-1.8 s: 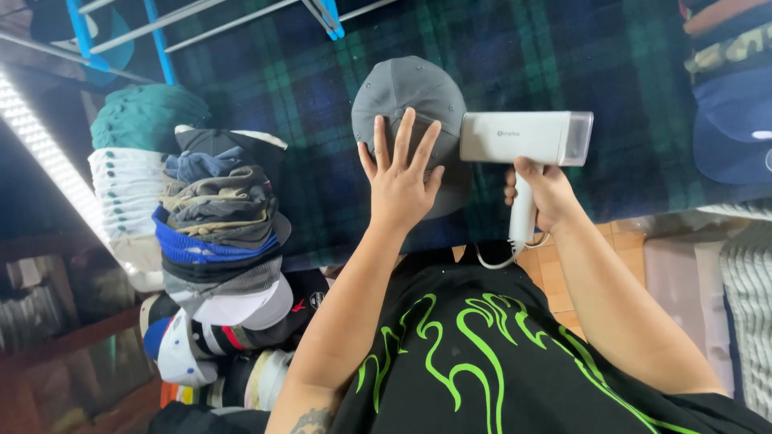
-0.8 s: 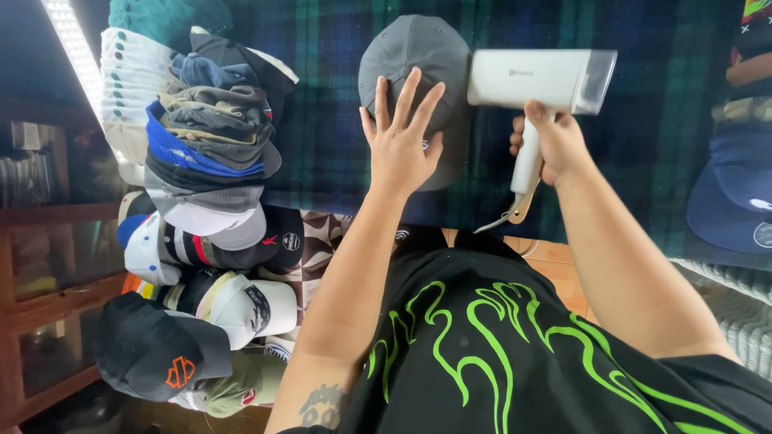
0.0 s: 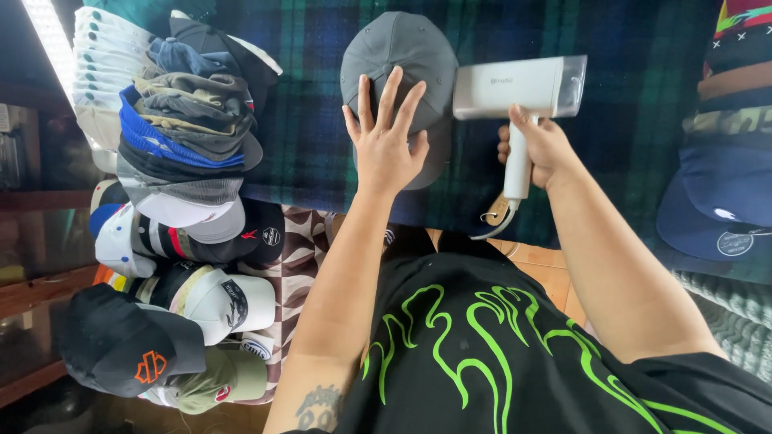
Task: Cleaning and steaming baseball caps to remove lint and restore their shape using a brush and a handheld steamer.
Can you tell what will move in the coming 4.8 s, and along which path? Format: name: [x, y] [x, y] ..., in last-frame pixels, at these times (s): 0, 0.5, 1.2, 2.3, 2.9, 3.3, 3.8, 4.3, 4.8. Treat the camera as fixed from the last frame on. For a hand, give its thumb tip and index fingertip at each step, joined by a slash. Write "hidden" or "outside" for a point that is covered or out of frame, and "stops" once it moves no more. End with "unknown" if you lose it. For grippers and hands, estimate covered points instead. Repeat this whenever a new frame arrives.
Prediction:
white handheld steamer: [520, 93] [499, 161] [553, 140] [525, 115] [543, 120] [563, 119] stops
left hand: [422, 132]/[424, 86] [425, 131]/[424, 85] [377, 173]/[334, 158] [379, 171]/[368, 165] [369, 166]/[360, 158] [368, 148]/[359, 131] [363, 143]/[356, 111] [357, 134]/[355, 109] [334, 56]/[354, 66]
right hand: [510, 108]/[509, 116] [493, 182]/[495, 180] [547, 146]/[544, 160] [506, 133]/[512, 135] [545, 164]/[555, 146] [442, 155]/[458, 134] [439, 151]/[456, 122] [441, 154]/[460, 128] [462, 67]/[475, 88]

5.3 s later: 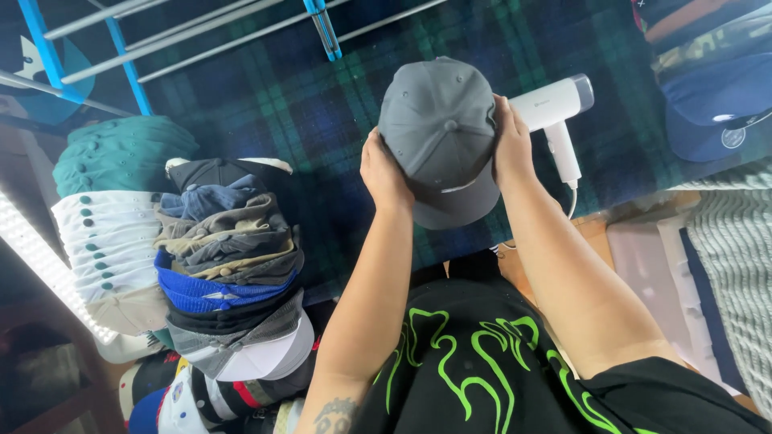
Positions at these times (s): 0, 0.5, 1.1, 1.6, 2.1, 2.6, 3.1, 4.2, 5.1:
grey baseball cap: [440, 140] [451, 141] [557, 38] [553, 59] [584, 78] [603, 99] [625, 95] [617, 72] [528, 92]
left hand: [375, 133]/[380, 126] [389, 171]/[374, 147] [489, 150]/[454, 116] [501, 143]/[504, 138] [532, 150]/[540, 150] [565, 139]/[571, 146] [599, 116]/[608, 128] [641, 133]/[639, 81] [489, 112]/[482, 110]
right hand: [506, 97]/[491, 95] [531, 101]/[513, 103] [572, 121]/[569, 107] [620, 102]/[593, 79] [624, 30]/[603, 1] [613, 85]/[598, 87] [611, 89]/[598, 64] [642, 83]/[616, 82] [560, 100]/[572, 90]

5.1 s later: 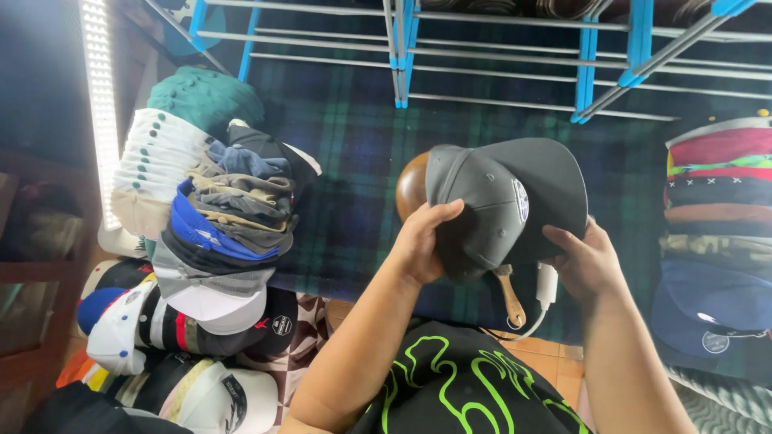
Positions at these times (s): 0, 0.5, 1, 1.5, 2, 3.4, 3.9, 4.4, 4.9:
grey baseball cap: [504, 203] [441, 174] [394, 134] outside outside outside outside outside hidden
left hand: [466, 202]/[465, 199] [366, 145]/[382, 153] [298, 111]/[303, 94] outside unknown
right hand: [537, 223]/[551, 221] [456, 189]/[481, 174] [456, 139]/[457, 115] outside outside outside [416, 108]/[411, 80] [507, 261]/[509, 239] [650, 318]/[652, 303]

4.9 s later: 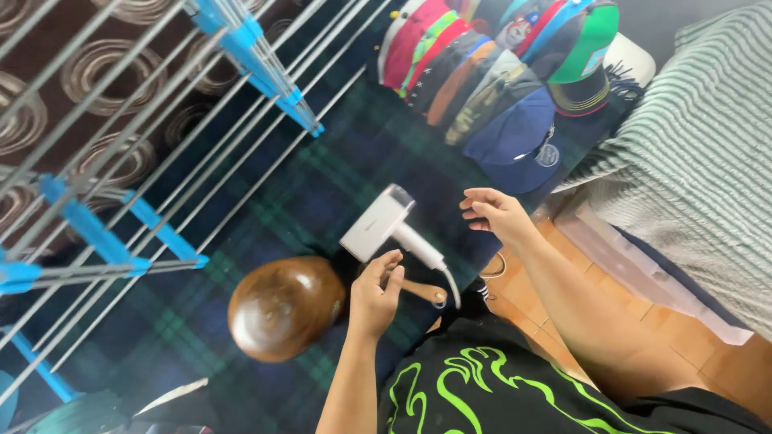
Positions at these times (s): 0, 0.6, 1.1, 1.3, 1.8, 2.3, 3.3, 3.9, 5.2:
navy cap with Y logo and teal tag: [514, 141] [514, 141] [501, 137] [514, 142] [512, 150] [436, 180] [366, 329] [351, 321] [361, 228]
left hand: [402, 265]/[401, 250] [511, 120]/[492, 92] [510, 125]/[489, 106] [549, 119]/[526, 122] [495, 88]/[506, 98] [390, 244]/[422, 223] [369, 378]/[345, 355] [279, 395]/[265, 384] [351, 274]/[334, 238]
right hand: [476, 203]/[467, 191] [537, 165]/[543, 151] [542, 168]/[543, 151] [546, 164]/[550, 149] [587, 130]/[563, 119] [517, 163]/[486, 163] [398, 317]/[391, 314] [400, 294]/[394, 292] [418, 180]/[409, 175]

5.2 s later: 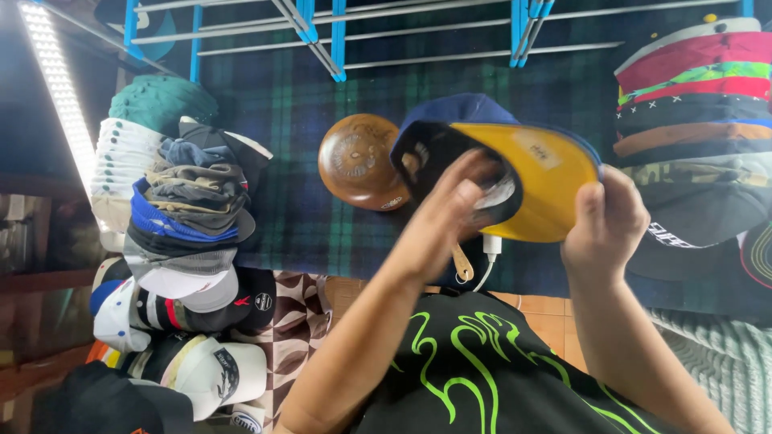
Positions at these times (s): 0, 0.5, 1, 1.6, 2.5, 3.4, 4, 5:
navy cap with Y logo and teal tag: [492, 169] [373, 99] [359, 147] [371, 169] [357, 171] [359, 167] [364, 166] [364, 172]
left hand: [465, 184]/[476, 150] [349, 158]/[339, 134] [330, 180]/[334, 183] [340, 202]/[338, 200] [313, 176]/[298, 158] [354, 161]/[326, 138] [357, 137]/[349, 117] [331, 119]/[344, 126]
right hand: [588, 186]/[583, 175] [448, 186]/[453, 142] [402, 186]/[420, 156] [405, 222]/[422, 194] [411, 193]/[420, 164] [366, 166]/[376, 132] [381, 159]/[380, 124] [377, 134]/[390, 114]

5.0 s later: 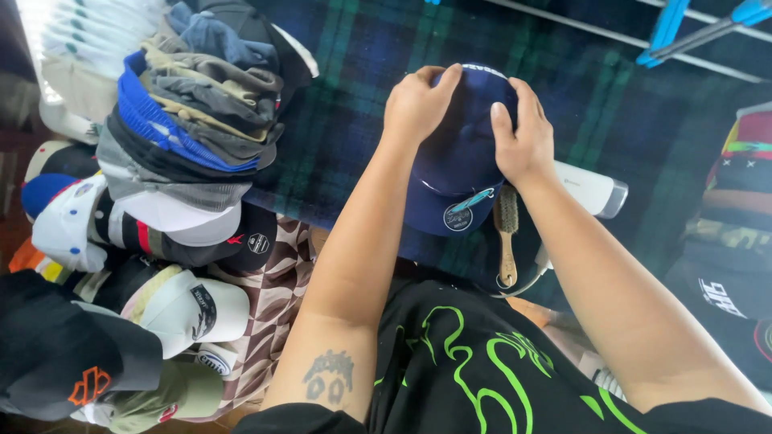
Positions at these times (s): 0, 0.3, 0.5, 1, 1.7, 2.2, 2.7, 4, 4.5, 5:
wooden-handled brush: [507, 231] [507, 231] [507, 231] [507, 231] [507, 231] [507, 231] [507, 231] [521, 223] [602, 204] [640, 142]
left hand: [455, 64]/[448, 73] [420, 81]/[433, 74] [423, 79]/[435, 74] [440, 94]/[433, 73] [448, 125]/[445, 84] [433, 117]/[414, 93] [411, 180]/[406, 164] [485, 158]/[492, 125] [503, 118]/[499, 82] [494, 113]/[491, 76]
right hand: [499, 104]/[513, 78] [506, 101]/[517, 79] [512, 95]/[512, 79] [511, 102]/[518, 91] [501, 136]/[532, 116] [505, 135]/[534, 120] [481, 201]/[502, 176] [497, 244]/[522, 216] [551, 228]/[564, 193] [558, 159]/[571, 131]

